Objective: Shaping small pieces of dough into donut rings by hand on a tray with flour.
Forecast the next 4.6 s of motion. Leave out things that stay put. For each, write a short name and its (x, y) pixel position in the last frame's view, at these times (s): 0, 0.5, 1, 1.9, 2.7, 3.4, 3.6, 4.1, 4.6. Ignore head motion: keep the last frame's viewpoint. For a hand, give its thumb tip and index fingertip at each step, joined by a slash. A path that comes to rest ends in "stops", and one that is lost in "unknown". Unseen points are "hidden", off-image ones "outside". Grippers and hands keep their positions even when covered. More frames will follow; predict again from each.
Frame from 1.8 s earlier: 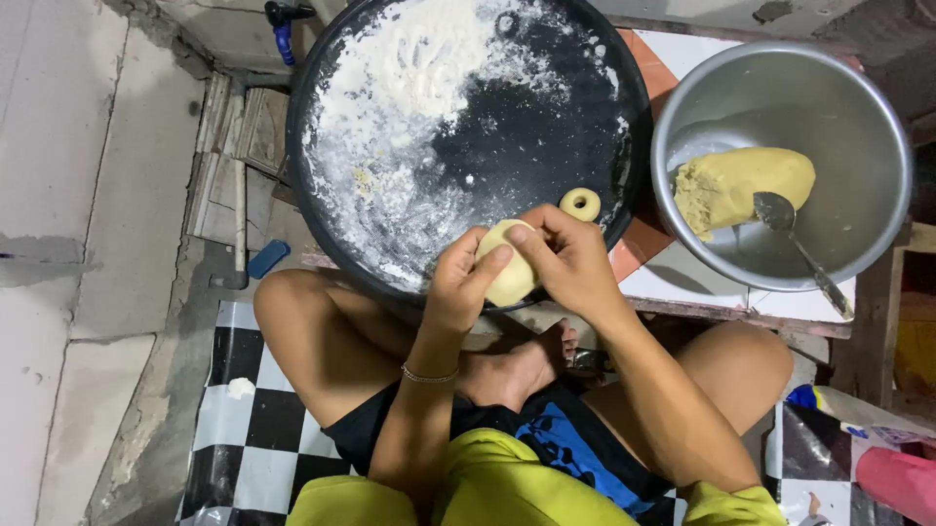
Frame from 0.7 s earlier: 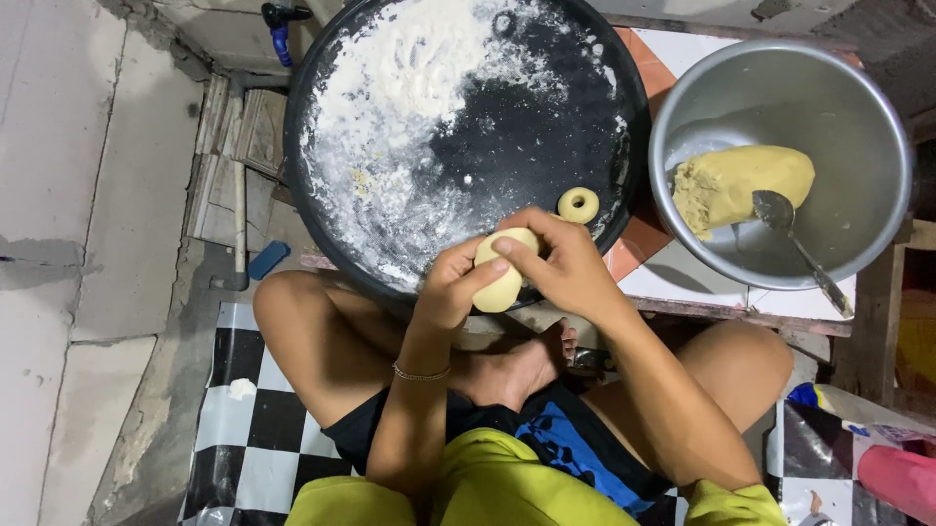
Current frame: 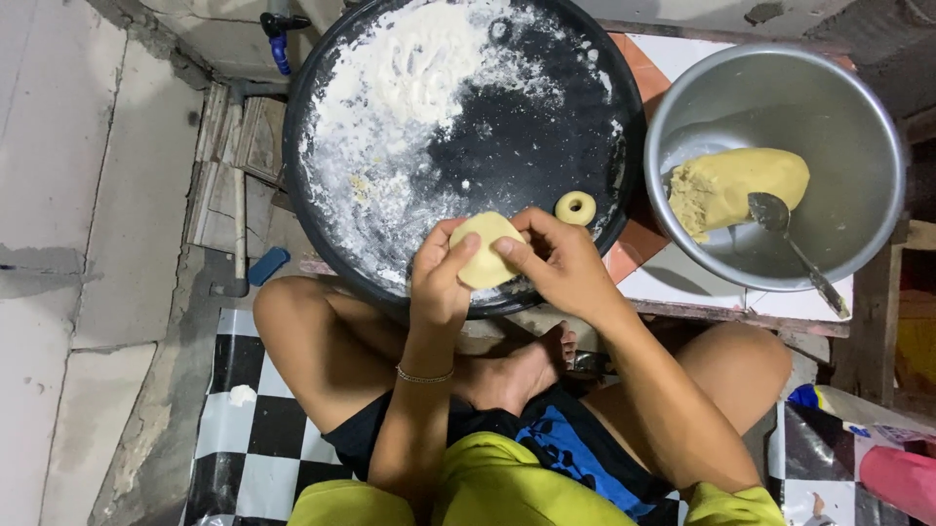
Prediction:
small piece of yellow dough: (486, 250) (498, 271) (510, 272) (499, 281) (502, 272) (503, 269) stops
left hand: (467, 238)/(475, 226) (484, 249)/(493, 240) (489, 241)/(508, 248) (505, 265)/(506, 259) (479, 242)/(492, 252) (480, 238)/(492, 256) (490, 245)/(499, 260) (483, 235)/(498, 245) (501, 250)/(501, 250)
right hand: (500, 243)/(506, 245) (502, 246)/(507, 255) (508, 236)/(521, 260) (506, 234)/(518, 260) (498, 247)/(510, 265) (504, 236)/(510, 256) (510, 237)/(511, 255) (515, 228)/(511, 224) (513, 235)/(508, 235)

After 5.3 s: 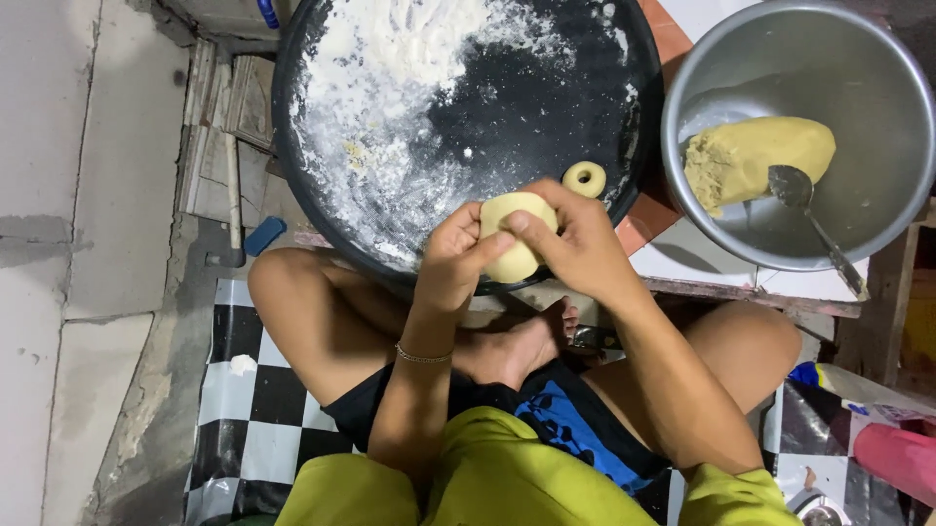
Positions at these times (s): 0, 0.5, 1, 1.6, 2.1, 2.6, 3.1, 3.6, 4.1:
small piece of yellow dough: (513, 235) (505, 225) (489, 210) (463, 204) (474, 206) (465, 205) (465, 206) (475, 196) (480, 215)
left hand: (509, 235)/(506, 219) (476, 215)/(480, 214) (459, 201)/(503, 182) (422, 203)/(460, 172) (494, 225)/(481, 181) (467, 221)/(462, 176) (421, 198)/(460, 168) (463, 211)/(464, 171) (482, 223)/(486, 199)
right hand: (513, 216)/(511, 214) (514, 215)/(513, 229) (489, 244)/(484, 235) (483, 234)/(478, 224) (490, 222)/(517, 207) (493, 231)/(513, 209) (494, 238)/(482, 223) (490, 235)/(488, 220) (486, 239)/(521, 199)

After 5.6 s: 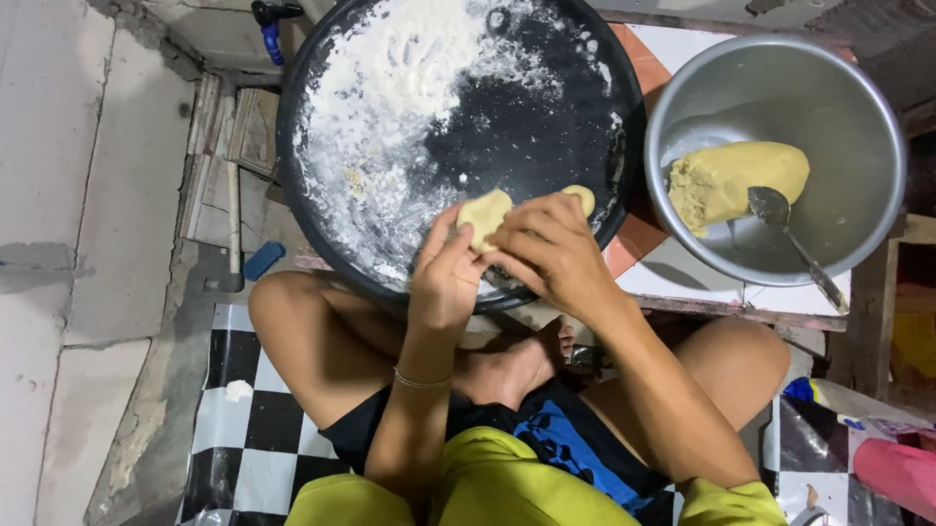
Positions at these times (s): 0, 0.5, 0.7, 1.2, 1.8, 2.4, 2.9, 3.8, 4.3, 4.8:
small piece of yellow dough: (484, 219) (483, 232) (469, 232) (489, 227) (477, 240) (489, 239) stops
left hand: (464, 227)/(477, 207) (476, 237)/(481, 212) (453, 230)/(445, 218) (467, 229)/(484, 199) (461, 233)/(461, 217) (491, 249)/(497, 219) (467, 232)/(484, 206) (484, 238)/(496, 201) (460, 223)/(480, 192) (472, 232)/(485, 202)
right hand: (485, 253)/(488, 242) (484, 250)/(511, 239) (486, 261)/(485, 245) (499, 244)/(506, 231) (497, 261)/(488, 245) (487, 256)/(515, 242) (499, 263)/(496, 251) (500, 255)/(502, 243) (503, 242)/(503, 230) (502, 240)/(505, 207)

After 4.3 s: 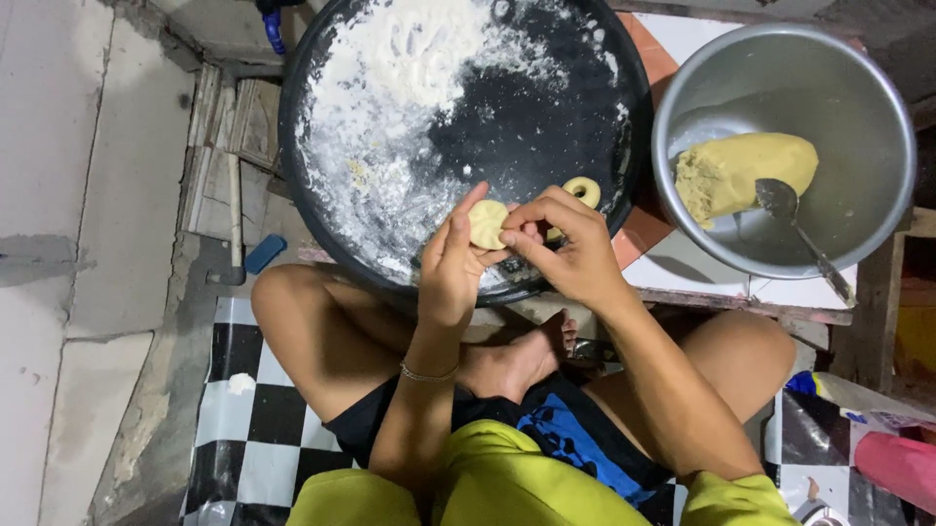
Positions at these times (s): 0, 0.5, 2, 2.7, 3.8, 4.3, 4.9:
small piece of yellow dough: (488, 225) (493, 230) (503, 284) (502, 273) hidden hidden hidden
left hand: (461, 216)/(481, 185) (473, 225)/(486, 195) (391, 236)/(487, 177) (391, 236)/(485, 181) (372, 226)/(468, 177) (361, 244)/(460, 183) (379, 238)/(457, 178)
right hand: (505, 235)/(504, 224) (504, 233)/(506, 201) (467, 309)/(444, 279) (458, 298)/(445, 272) (461, 323)/(436, 300) (395, 335)/(371, 310) (448, 324)/(426, 301)

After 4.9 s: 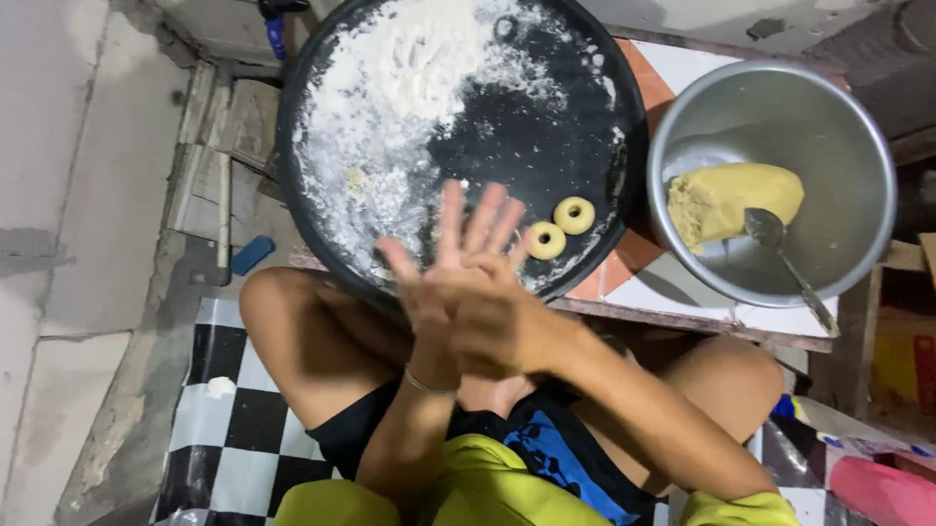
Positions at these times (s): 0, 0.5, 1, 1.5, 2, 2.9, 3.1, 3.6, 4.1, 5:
small piece of yellow dough: hidden (495, 314) (500, 304) (506, 294) (512, 283) hidden hidden hidden hidden hidden
left hand: (380, 243)/(460, 186) (447, 247)/(503, 210) (396, 232)/(483, 188) (395, 238)/(490, 190) (416, 232)/(509, 202) (432, 248)/(513, 208) (406, 239)/(496, 192) (450, 233)/(521, 217) (415, 235)/(502, 196) (401, 240)/(497, 196)
right hand: (448, 332)/(427, 308) (449, 326)/(446, 299) (454, 314)/(463, 313) (442, 328)/(436, 322) (471, 326)/(457, 284) (449, 339)/(438, 317) (463, 334)/(448, 298) (441, 350)/(437, 303) (451, 321)/(445, 308) (449, 301)/(445, 304)

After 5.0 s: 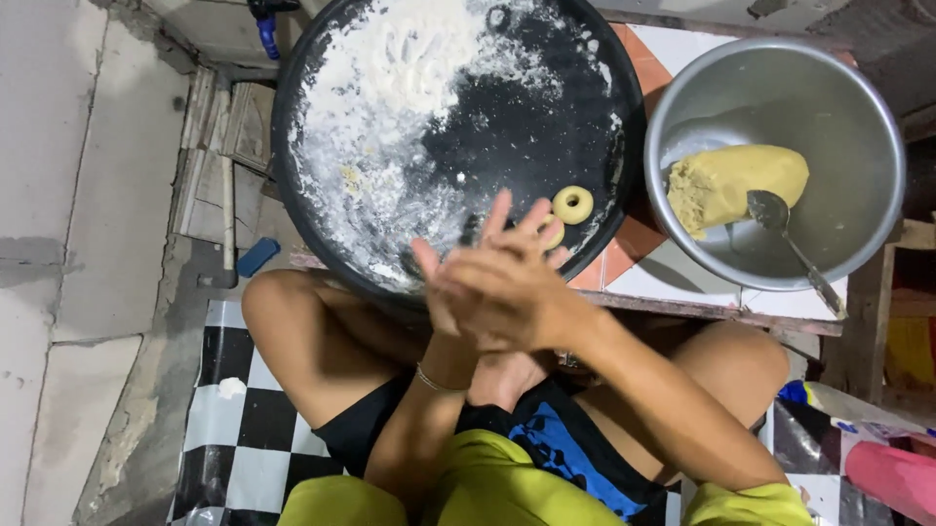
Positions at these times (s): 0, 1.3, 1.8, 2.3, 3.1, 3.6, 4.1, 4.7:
left hand: (398, 239)/(491, 193) (426, 255)/(427, 204) (431, 242)/(511, 203) (391, 231)/(487, 174) (408, 234)/(489, 188) (416, 240)/(502, 193) stops
right hand: (445, 297)/(441, 300) (449, 314)/(446, 318) (448, 335)/(428, 311) (467, 326)/(448, 280) (465, 313)/(452, 286) (457, 346)/(433, 305) (461, 329)/(446, 299) (449, 343)/(433, 313)

